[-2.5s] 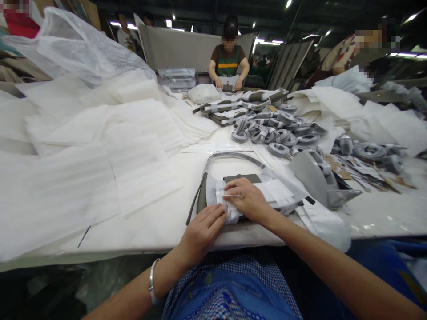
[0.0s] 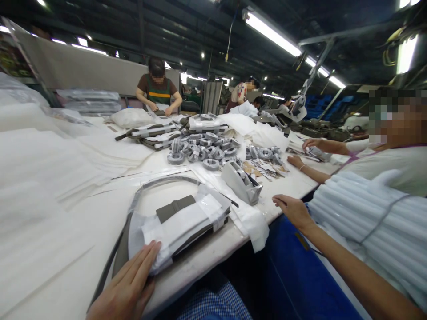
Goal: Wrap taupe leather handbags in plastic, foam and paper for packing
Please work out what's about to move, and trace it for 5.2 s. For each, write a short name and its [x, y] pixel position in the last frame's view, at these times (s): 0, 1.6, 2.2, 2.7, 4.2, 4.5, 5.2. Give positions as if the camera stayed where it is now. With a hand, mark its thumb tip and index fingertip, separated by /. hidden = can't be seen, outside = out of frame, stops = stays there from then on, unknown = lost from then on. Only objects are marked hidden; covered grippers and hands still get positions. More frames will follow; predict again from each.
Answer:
taupe handbag in white wrapping: [179, 222] [170, 229] [171, 226] [173, 227] [166, 176] [160, 171] [179, 197]
coiled strap in plastic wrap: [211, 164] [211, 164] [211, 164] [211, 164] hidden hidden [185, 165]
left hand: [150, 275]/[158, 244] [146, 264]/[156, 249] [134, 288]/[156, 247] [134, 287]/[154, 243] [107, 157]/[113, 154] [122, 145]/[134, 175] [173, 138]/[173, 158]

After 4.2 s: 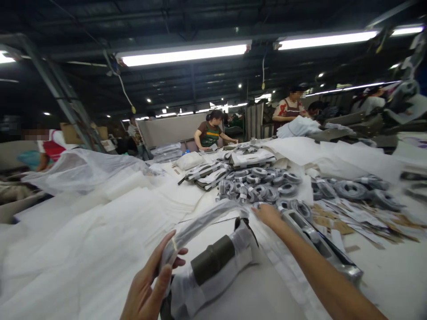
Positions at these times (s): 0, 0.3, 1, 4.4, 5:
taupe handbag in white wrapping: [212, 265] [206, 271] outside hidden [213, 308]
coiled strap in plastic wrap: hidden hidden [232, 248] hidden [213, 235]
brown and white paper strip: hidden hidden hidden [388, 256] [226, 251]
left hand: [168, 255]/[173, 235] [177, 247]/[186, 269] [216, 243]/[217, 258] unknown
right hand: [253, 209]/[258, 208] [253, 206]/[256, 206] [228, 277]/[227, 251] [394, 266]/[392, 262] [230, 262]/[227, 258]

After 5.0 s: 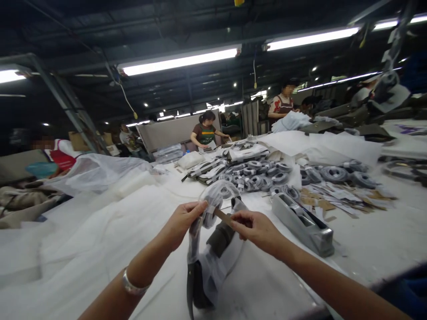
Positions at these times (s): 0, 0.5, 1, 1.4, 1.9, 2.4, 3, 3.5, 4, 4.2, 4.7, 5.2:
taupe handbag in white wrapping: [216, 249] [212, 245] [210, 243] [207, 248] [206, 251] [209, 252] [217, 254] [221, 258] [215, 252] [215, 251] [220, 243] [223, 240]
coiled strap in plastic wrap: [213, 204] [211, 204] [214, 201] [213, 206] [213, 206] [216, 208] [219, 199] [219, 197] [216, 200] [213, 201] [209, 205] [209, 207]
brown and white paper strip: [224, 217] [214, 214] [206, 207] [200, 203] [197, 204] [206, 211] hidden hidden [208, 209] stops
left hand: [208, 202]/[211, 217] [209, 206]/[210, 217] [207, 207]/[209, 198] [203, 205]/[186, 192] [207, 208]/[207, 208] [209, 212]/[207, 211] [208, 216]/[210, 201] [216, 223]/[208, 201] [207, 213]/[209, 204] [210, 214]/[210, 211] [209, 213]/[205, 207] [210, 212]/[204, 204]
right hand: [227, 223]/[225, 223] [214, 206]/[208, 216] [213, 201]/[216, 216] [213, 204]/[212, 218] [223, 204]/[213, 208] [214, 217]/[213, 224] [209, 211]/[212, 219] [213, 211]/[208, 217] [212, 211]/[210, 215] [211, 211]/[207, 213] [294, 203]/[292, 201] [306, 214]/[307, 223]

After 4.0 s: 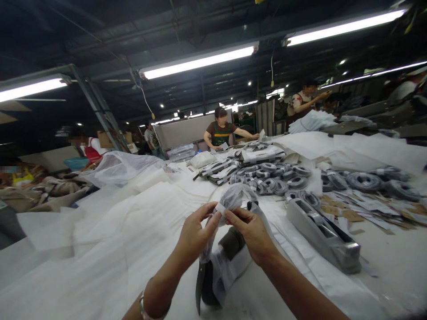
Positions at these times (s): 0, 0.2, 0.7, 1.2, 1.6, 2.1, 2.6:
taupe handbag in white wrapping: [227, 252] [226, 251] [232, 243] [235, 242] [237, 241] [238, 244] [218, 251]
coiled strap in plastic wrap: [229, 201] [226, 202] [222, 205] [221, 207] [222, 209] [229, 207] [227, 206]
piece of clear tape: hidden hidden hidden hidden [353, 244] [322, 250] [226, 216]
left hand: [220, 213]/[221, 204] [223, 214]/[222, 211] [222, 213]/[217, 207] [222, 212]/[216, 204] [222, 212]/[217, 203] [222, 212]/[218, 204] [228, 220]/[222, 210]
right hand: [225, 212]/[222, 215] [223, 211]/[219, 213] [313, 211]/[311, 208] [327, 224]/[328, 233] [361, 240]/[354, 247] [327, 247]/[323, 250] [226, 215]/[229, 224]

